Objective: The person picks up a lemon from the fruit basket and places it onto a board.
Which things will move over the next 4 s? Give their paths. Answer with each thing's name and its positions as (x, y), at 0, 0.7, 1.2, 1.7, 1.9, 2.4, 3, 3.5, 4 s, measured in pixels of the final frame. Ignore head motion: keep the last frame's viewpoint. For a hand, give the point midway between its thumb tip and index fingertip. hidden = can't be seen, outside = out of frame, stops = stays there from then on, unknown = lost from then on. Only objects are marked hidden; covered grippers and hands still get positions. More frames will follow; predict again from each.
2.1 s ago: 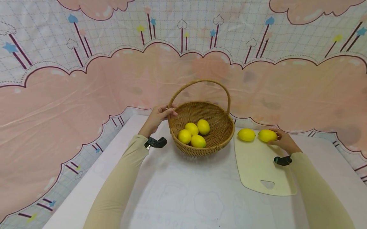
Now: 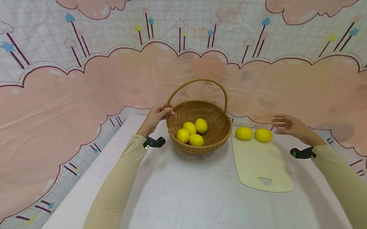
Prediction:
right hand: (269, 123) (233, 119) (209, 120) (195, 123) (193, 126) (190, 131) (191, 136) (191, 138) (192, 139)

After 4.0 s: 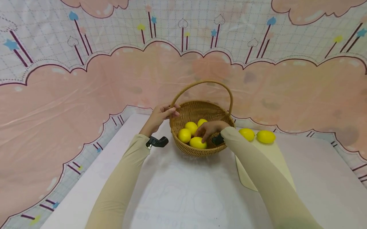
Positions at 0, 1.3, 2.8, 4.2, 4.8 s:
yellow lemon: (198, 143) (198, 144) (200, 143) (202, 128) (207, 118)
right hand: (193, 139) (195, 142) (194, 141) (199, 126) (204, 117)

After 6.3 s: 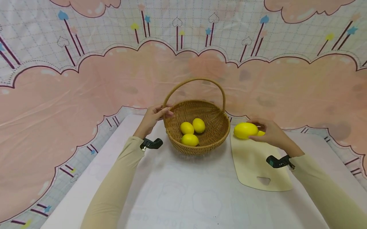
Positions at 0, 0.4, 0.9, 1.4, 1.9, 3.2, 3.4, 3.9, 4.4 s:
yellow lemon: (246, 130) (248, 137) (247, 143) stops
right hand: (243, 130) (245, 137) (245, 142) stops

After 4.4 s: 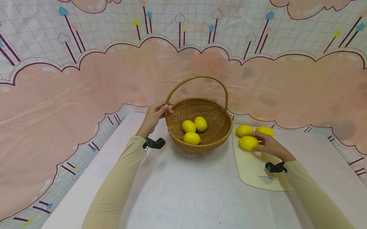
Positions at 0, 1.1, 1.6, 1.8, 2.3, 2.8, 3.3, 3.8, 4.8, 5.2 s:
left hand: (166, 105) (166, 105) (166, 105) (167, 105) (167, 105) (167, 105) (170, 103) (174, 96) (173, 95) (171, 100)
right hand: (246, 142) (247, 142) (249, 142) (249, 142) (249, 141) (254, 134) (242, 118) (215, 116) (190, 129) (191, 132)

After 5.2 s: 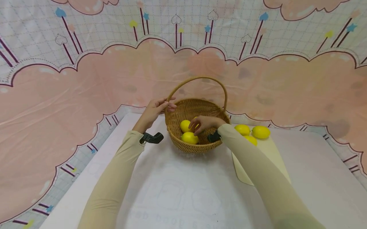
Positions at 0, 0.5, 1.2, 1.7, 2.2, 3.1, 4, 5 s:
right hand: (188, 132) (188, 134) (189, 135) (189, 137) (189, 137) (189, 138) stops

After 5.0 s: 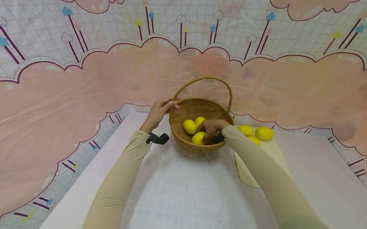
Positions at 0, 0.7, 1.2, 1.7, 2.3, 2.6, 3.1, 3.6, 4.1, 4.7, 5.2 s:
yellow lemon: (199, 138) (198, 137) (198, 137) (198, 136) (200, 127) (206, 121) (236, 119) (264, 127) (274, 138) (273, 144) (272, 146)
right hand: (195, 138) (194, 136) (194, 136) (194, 136) (197, 126) (204, 119) (233, 119) (260, 127) (270, 138) (270, 144) (268, 145)

